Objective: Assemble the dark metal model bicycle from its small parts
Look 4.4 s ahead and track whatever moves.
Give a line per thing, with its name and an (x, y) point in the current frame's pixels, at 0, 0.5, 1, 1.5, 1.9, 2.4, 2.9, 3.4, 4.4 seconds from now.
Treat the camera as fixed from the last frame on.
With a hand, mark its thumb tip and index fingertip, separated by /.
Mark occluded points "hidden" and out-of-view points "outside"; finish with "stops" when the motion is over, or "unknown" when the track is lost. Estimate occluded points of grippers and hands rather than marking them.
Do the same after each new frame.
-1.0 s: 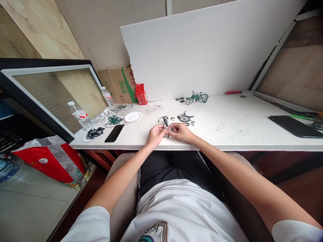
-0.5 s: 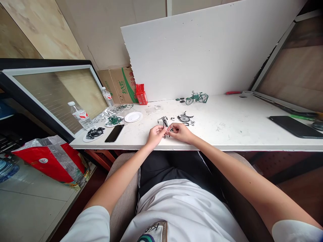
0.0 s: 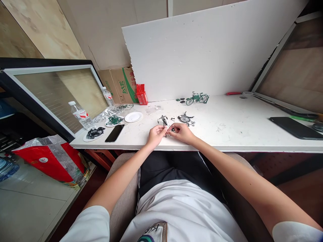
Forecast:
right hand: (168, 132)/(170, 132) (168, 131)/(170, 132) (168, 131)/(171, 134) (169, 132)/(169, 132) (169, 132)/(170, 133) (169, 133)/(170, 134) (170, 133)/(171, 134) (175, 126)/(169, 118) (174, 124)/(171, 126)

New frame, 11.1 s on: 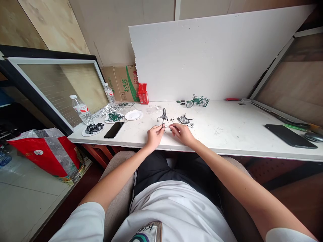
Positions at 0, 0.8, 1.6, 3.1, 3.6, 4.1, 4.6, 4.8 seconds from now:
small thin screwdriver: (168, 127) (169, 127) (169, 127) (169, 128) (180, 120) (190, 113) (189, 112) (188, 111)
left hand: (165, 128)/(166, 125) (165, 128)/(166, 125) (165, 129)/(166, 125) (166, 129)/(166, 125) (160, 125)/(160, 125) (162, 127)/(157, 125) stops
right hand: (171, 127)/(169, 130) (170, 129)/(171, 129) (170, 127)/(172, 133) (169, 128)/(172, 135) (179, 119)/(181, 126) (191, 123)/(194, 121) (190, 121)/(190, 121) (187, 118)/(188, 118)

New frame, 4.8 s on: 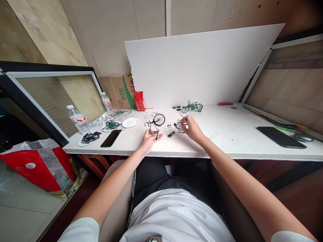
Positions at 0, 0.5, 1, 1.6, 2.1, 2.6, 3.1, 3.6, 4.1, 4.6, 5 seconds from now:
dark model bicycle frame with front wheel: (155, 124) (152, 125) (159, 126) (159, 127) (161, 129) (157, 127) stops
small thin screwdriver: (183, 117) (172, 122) (174, 120) (173, 121) (173, 123) (168, 131) stops
left hand: (159, 134)/(152, 132) (160, 133)/(152, 132) (163, 137)/(156, 133) (165, 137)/(157, 134) (163, 135)/(157, 136) (160, 133)/(154, 135) (161, 133)/(155, 137) (161, 134)/(156, 136) (163, 136)/(155, 136) stops
right hand: (182, 124)/(183, 124) (167, 132)/(175, 130) (169, 131)/(176, 129) (168, 131)/(177, 129) (168, 132)/(175, 130) (160, 140)/(170, 136) stops

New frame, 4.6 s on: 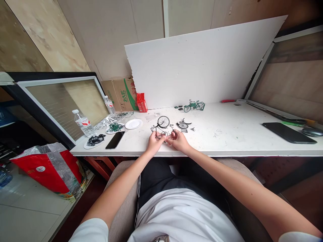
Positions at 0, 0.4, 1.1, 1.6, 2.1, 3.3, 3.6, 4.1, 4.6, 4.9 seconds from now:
small thin screwdriver: (174, 131) (173, 131) (173, 127) (171, 129) (169, 133) stops
right hand: (164, 139)/(175, 136) (164, 139)/(175, 136) (172, 128)/(170, 132) (173, 130)/(171, 130) (172, 132)/(170, 134) (168, 135)/(166, 134) (168, 135)/(167, 135) (169, 134)/(170, 137) stops

